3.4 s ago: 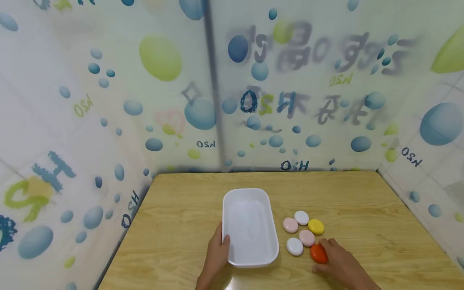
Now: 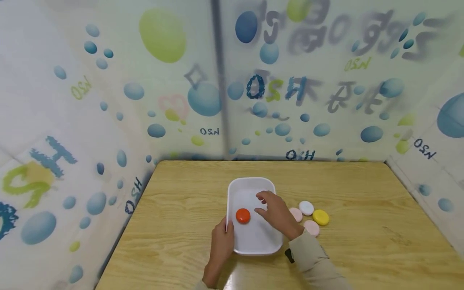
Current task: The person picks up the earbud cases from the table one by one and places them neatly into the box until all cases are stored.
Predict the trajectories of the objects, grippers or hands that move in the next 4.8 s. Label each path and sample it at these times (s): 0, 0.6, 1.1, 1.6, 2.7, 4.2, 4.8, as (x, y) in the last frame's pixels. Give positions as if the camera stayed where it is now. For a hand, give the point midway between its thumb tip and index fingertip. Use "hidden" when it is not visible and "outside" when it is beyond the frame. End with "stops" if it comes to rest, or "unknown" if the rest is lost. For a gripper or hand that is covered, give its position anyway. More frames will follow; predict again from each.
yellow earbud case: (320, 217) (321, 216) (321, 216) (321, 213) (263, 196) (258, 202) (261, 201)
right hand: (252, 204) (305, 203) (315, 217) (316, 213) (258, 197) (254, 199) (278, 192)

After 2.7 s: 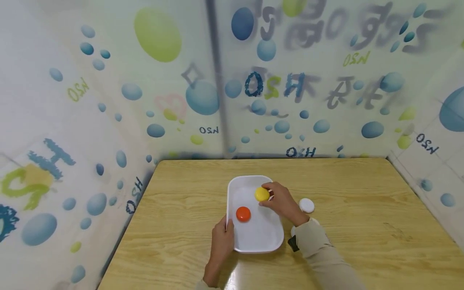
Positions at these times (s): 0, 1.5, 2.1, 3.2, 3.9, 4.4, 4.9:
right hand: (257, 195) (254, 197) (277, 190) (301, 202) (301, 204) (301, 203) (299, 199)

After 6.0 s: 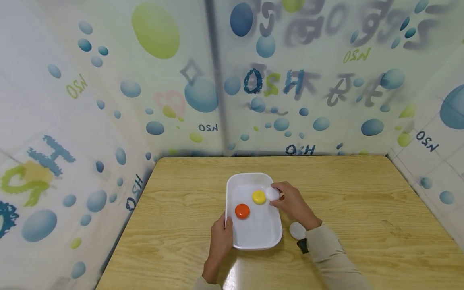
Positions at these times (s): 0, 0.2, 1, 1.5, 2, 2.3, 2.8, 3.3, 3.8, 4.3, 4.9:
white earbud case: (273, 193) (269, 195) (256, 202) (252, 209) (250, 220) stops
right hand: (267, 195) (263, 196) (251, 204) (248, 209) (247, 213) (251, 206) (274, 195) (283, 209) (285, 210) stops

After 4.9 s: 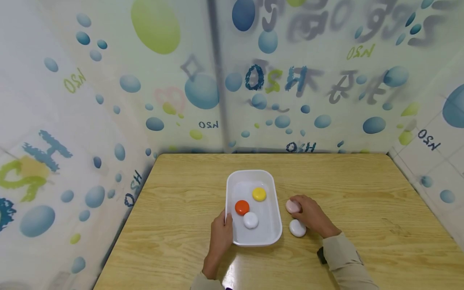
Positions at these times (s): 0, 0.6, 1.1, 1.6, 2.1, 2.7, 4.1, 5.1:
pink earbud case: (293, 206) (292, 203) (285, 195) (279, 190) (267, 191) (257, 197) hidden (262, 207)
right hand: (287, 206) (286, 203) (280, 195) (273, 190) (262, 193) (251, 199) (250, 203) (276, 195)

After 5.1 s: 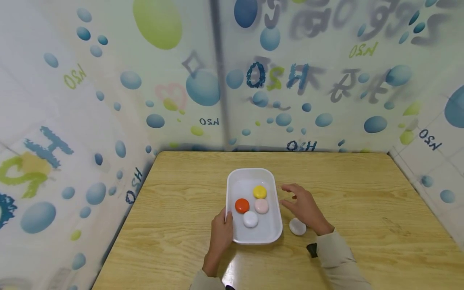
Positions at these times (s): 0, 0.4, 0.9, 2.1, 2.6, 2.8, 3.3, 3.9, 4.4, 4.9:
pink earbud case: (311, 219) (311, 219) (311, 219) (311, 218) (311, 218) (311, 217) (307, 207) (291, 197) (275, 196) (267, 196)
right hand: (277, 194) (292, 200) (304, 207) (306, 217) (305, 218) (305, 217) (301, 207) (285, 198) (269, 197) (262, 196)

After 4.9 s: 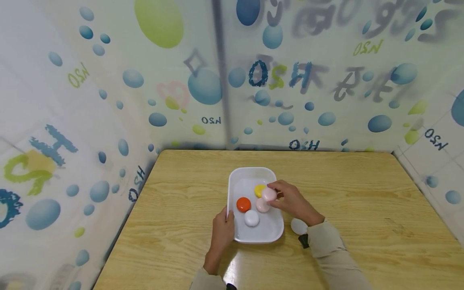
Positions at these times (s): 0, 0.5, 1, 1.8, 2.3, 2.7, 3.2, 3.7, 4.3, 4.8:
pink earbud case: (269, 195) (263, 193) (258, 192) (251, 183) stops
right hand: (263, 196) (257, 194) (253, 194) (260, 191) (272, 191) (285, 200) (295, 218) (295, 227) stops

